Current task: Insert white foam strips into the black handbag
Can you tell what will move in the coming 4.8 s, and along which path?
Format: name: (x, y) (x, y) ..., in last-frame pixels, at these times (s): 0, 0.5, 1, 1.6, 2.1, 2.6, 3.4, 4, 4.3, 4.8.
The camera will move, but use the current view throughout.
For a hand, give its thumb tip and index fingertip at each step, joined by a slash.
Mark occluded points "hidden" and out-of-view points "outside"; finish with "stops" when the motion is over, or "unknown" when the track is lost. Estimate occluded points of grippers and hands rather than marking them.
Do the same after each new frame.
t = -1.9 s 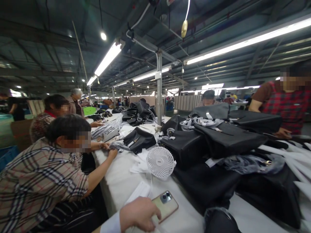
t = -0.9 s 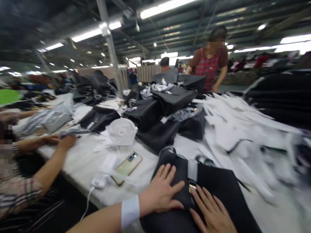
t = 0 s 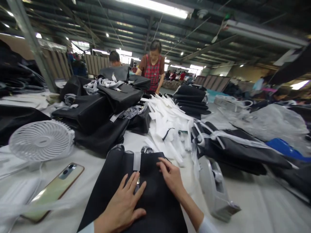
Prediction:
black handbag with metal clasp: (136, 194) (136, 194) (136, 194) (136, 194) (154, 185) (150, 188) (143, 181) (142, 173) (139, 174) (137, 174)
white foam strip: hidden (168, 138) (176, 143) (181, 175) (172, 167) (168, 168) (173, 173) (170, 163) stops
right hand: (161, 163)/(157, 159) (160, 148)/(165, 142) (177, 148)/(176, 150) (187, 190)/(188, 201) (177, 187)/(181, 200) (173, 194)/(175, 202) (182, 209)/(180, 213) (171, 167)/(171, 167) (171, 170)/(171, 177) (171, 170)/(170, 177)

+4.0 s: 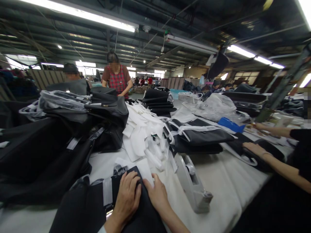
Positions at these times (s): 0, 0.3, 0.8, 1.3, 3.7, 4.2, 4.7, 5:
black handbag with metal clasp: (107, 207) (108, 207) (106, 208) (106, 214) (75, 227) (77, 231) (79, 223) (82, 220)
white foam strip: hidden hidden hidden hidden (77, 193) outside (32, 230) outside
left hand: (137, 185)/(141, 177) (135, 169)/(135, 172) (137, 167)/(136, 173) (132, 166)/(132, 173) outside/(100, 205) outside outside outside
right hand: (147, 178)/(149, 177) (148, 181)/(149, 190) (148, 181)/(149, 190) (145, 181)/(146, 190) unknown

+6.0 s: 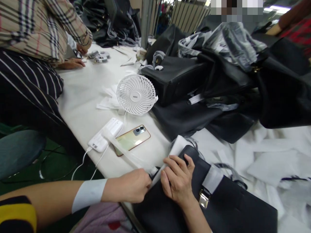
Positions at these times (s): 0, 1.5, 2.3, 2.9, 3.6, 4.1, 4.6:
black handbag with metal clasp: (204, 199) (205, 226) outside (192, 220) (200, 215) (204, 216) (192, 204)
left hand: (146, 188)/(143, 195) (170, 195)/(174, 173) outside/(248, 221) outside outside outside outside
right hand: (164, 170)/(165, 174) (178, 167)/(178, 153) outside outside outside outside outside

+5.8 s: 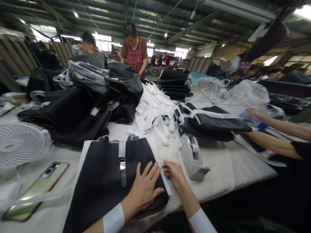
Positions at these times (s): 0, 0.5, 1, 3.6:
long translucent wrapping band: (163, 166) (163, 162) (159, 161) (104, 173)
right hand: (163, 160)/(165, 163) (171, 153)/(173, 154) (182, 145)/(182, 149) unknown

